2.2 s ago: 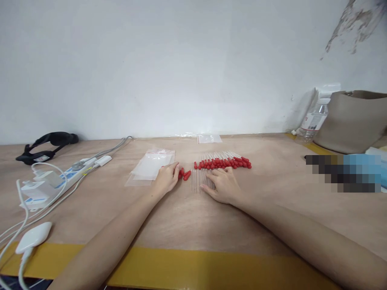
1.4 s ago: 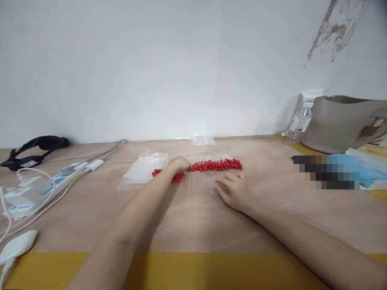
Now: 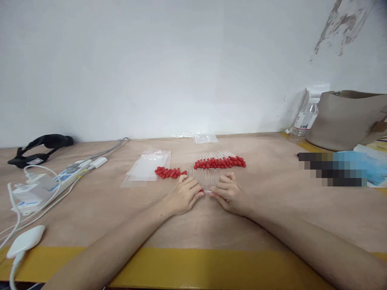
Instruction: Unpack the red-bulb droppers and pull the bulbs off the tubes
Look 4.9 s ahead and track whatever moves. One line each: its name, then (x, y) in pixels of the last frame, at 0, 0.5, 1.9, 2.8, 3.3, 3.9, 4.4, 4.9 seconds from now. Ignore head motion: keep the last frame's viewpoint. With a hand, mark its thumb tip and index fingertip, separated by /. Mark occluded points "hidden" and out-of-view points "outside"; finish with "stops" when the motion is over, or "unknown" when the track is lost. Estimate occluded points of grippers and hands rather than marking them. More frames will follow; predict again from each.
red rubber bulb: (202, 192) (201, 194) (166, 172) hidden hidden hidden hidden hidden
clear dropper tube: (210, 192) (212, 193) (221, 180) hidden hidden hidden hidden hidden
red rubber bulb: hidden hidden (198, 164) (196, 164) (194, 185) (199, 186) (202, 192) (167, 160)
clear dropper tube: hidden hidden hidden hidden (211, 184) (211, 187) (211, 192) (224, 169)
left hand: (202, 192)/(199, 196) (201, 195)/(198, 199) (176, 176)/(175, 169) (195, 166)/(192, 167) (190, 187)/(191, 186) (202, 192)/(204, 182) (204, 192)/(202, 194) (166, 163)/(170, 160)
right hand: (212, 193)/(214, 196) (221, 194)/(214, 196) (219, 183)/(222, 178) (224, 179)/(225, 173) (223, 182)/(222, 164) (214, 187)/(212, 190) (214, 194)/(213, 195) (228, 172)/(223, 169)

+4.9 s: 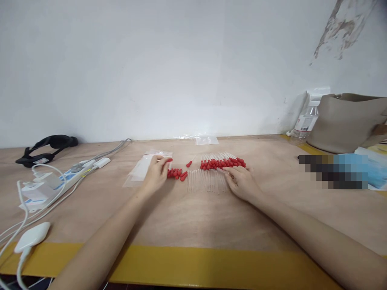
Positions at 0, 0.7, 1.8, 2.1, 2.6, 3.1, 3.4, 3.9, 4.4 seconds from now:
red rubber bulb: (169, 160) (153, 158) hidden hidden hidden hidden hidden hidden hidden
clear dropper tube: (224, 170) (218, 182) hidden hidden hidden hidden hidden hidden hidden
red rubber bulb: (189, 164) (189, 164) (199, 186) (203, 190) (204, 193) (199, 194) (167, 162) (171, 170) hidden
clear dropper tube: (196, 155) (196, 155) (212, 186) (212, 190) (212, 193) (214, 192) (230, 171) (229, 178) hidden
left hand: (168, 163)/(171, 160) (158, 159)/(157, 158) (201, 189)/(199, 189) (205, 193)/(205, 187) (204, 192)/(201, 195) (198, 194)/(195, 197) (168, 164)/(172, 161) (173, 167)/(175, 169) (192, 171)/(193, 167)
right hand: (228, 173)/(224, 170) (214, 187)/(215, 177) (216, 190)/(212, 181) (213, 188)/(214, 192) (216, 193)/(217, 195) (226, 190)/(219, 191) (235, 174)/(231, 173) (233, 178)/(228, 175) (233, 173)/(228, 175)

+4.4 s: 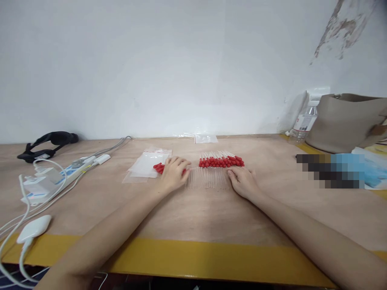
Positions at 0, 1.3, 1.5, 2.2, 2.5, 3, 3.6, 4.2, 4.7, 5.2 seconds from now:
red rubber bulb: (200, 164) (201, 184) (203, 188) (200, 190) (164, 157) (163, 165) hidden hidden hidden hidden
clear dropper tube: hidden (212, 186) (210, 188) (213, 188) (233, 169) (230, 176) hidden hidden hidden hidden
red rubber bulb: hidden hidden hidden hidden hidden (201, 162) (201, 162) (195, 160) (199, 184) (201, 188)
clear dropper tube: hidden hidden hidden hidden hidden hidden hidden (197, 149) (211, 182) (209, 188)
left hand: (190, 168)/(191, 165) (202, 188)/(206, 180) (206, 191)/(206, 188) (199, 190)/(196, 194) (163, 159)/(168, 155) (168, 161)/(167, 163) (198, 161)/(194, 161) (194, 162)/(192, 166) (197, 187)/(194, 189) (204, 191)/(204, 189)
right hand: (231, 171)/(226, 173) (214, 185)/(213, 187) (211, 188)/(212, 193) (225, 186)/(219, 186) (238, 170)/(234, 170) (234, 175)/(230, 175) (235, 171)/(231, 170) (233, 168)/(231, 163) (216, 187)/(210, 178) (212, 189)/(211, 191)

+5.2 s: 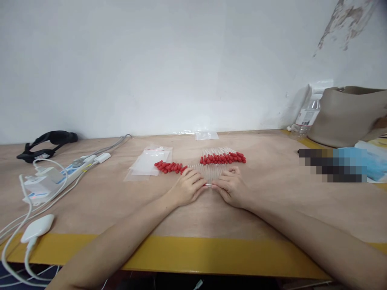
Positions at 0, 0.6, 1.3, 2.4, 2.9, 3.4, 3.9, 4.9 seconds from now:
red rubber bulb: (203, 185) (169, 166) (151, 156) hidden hidden hidden hidden hidden
clear dropper tube: (211, 185) (229, 165) (232, 174) hidden hidden hidden hidden hidden
red rubber bulb: hidden hidden (202, 160) (199, 160) (202, 182) (205, 185) (204, 188) (151, 159)
clear dropper tube: hidden hidden hidden (209, 149) (214, 182) (212, 186) (212, 189) (237, 170)
left hand: (206, 188)/(206, 186) (179, 167)/(182, 166) (156, 153)/(156, 153) (198, 162)/(198, 162) (200, 184)/(200, 182) (205, 186)/(203, 187) (205, 187)/(201, 192) (157, 156)/(157, 159)
right hand: (214, 186)/(214, 188) (235, 167)/(233, 167) (234, 170)/(235, 176) (236, 163)/(236, 157) (217, 183)/(213, 181) (214, 187)/(214, 189) (219, 187)/(217, 187) (239, 169)/(240, 174)

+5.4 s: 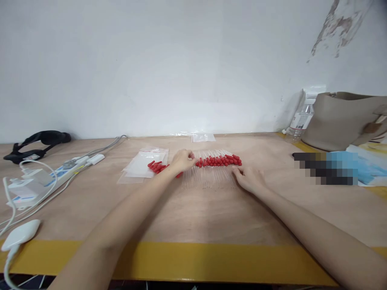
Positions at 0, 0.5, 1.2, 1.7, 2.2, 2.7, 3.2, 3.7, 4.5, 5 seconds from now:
red rubber bulb: (197, 163) (198, 163) (197, 186) (198, 189) (180, 180) (150, 157) hidden hidden hidden hidden
clear dropper tube: hidden hidden (210, 184) (207, 189) (221, 174) (233, 174) hidden hidden hidden hidden
red rubber bulb: hidden hidden (188, 164) (188, 164) (188, 164) (188, 164) (188, 164) (188, 160) (198, 191) (199, 192)
clear dropper tube: hidden hidden (189, 154) (189, 154) (189, 154) (189, 154) (189, 154) (192, 151) (207, 191) (209, 192)
left hand: (197, 159)/(193, 160) (199, 157)/(197, 162) (195, 189)/(191, 192) (200, 190)/(198, 190) (183, 180)/(183, 185) (155, 156)/(153, 160) (178, 157)/(174, 158) (189, 156)/(185, 157) (202, 193)/(202, 187) (201, 193)/(198, 196)
right hand: (233, 167)/(233, 174) (235, 166)/(235, 175) (214, 185)/(209, 178) (210, 190)/(209, 194) (227, 177)/(222, 176) (234, 171)/(233, 174) (234, 169)/(233, 176) (237, 166)/(236, 170) (211, 188)/(207, 189) (215, 191)/(212, 191)

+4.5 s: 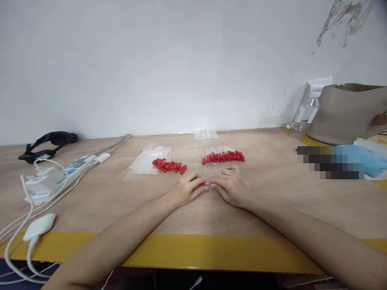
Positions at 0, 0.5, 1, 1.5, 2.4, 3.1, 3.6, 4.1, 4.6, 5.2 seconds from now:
red rubber bulb: (202, 184) (203, 186) (157, 153) (153, 155) hidden hidden hidden hidden hidden hidden
clear dropper tube: (210, 184) (212, 186) (238, 164) (236, 171) hidden hidden hidden hidden hidden hidden
red rubber bulb: hidden (204, 161) (204, 161) (204, 161) (204, 160) (181, 164) (185, 170) (196, 177) (204, 185) (192, 181)
clear dropper tube: hidden hidden hidden hidden hidden (185, 150) (198, 160) (208, 172) (211, 186) (221, 179)
left hand: (206, 188)/(206, 183) (205, 188)/(202, 191) (158, 156)/(161, 151) (160, 157)/(158, 155) (206, 163)/(201, 163) (182, 168)/(178, 169) (184, 176)/(183, 173) (192, 181)/(198, 177) (206, 187)/(207, 186) (193, 180)/(194, 186)
right hand: (214, 184)/(210, 185) (219, 186)/(215, 187) (240, 164)/(243, 172) (235, 166)/(237, 173) (238, 164)/(237, 168) (240, 170)/(244, 174) (208, 165)/(213, 174) (219, 178)/(213, 167) (214, 185)/(212, 189) (229, 178)/(223, 178)

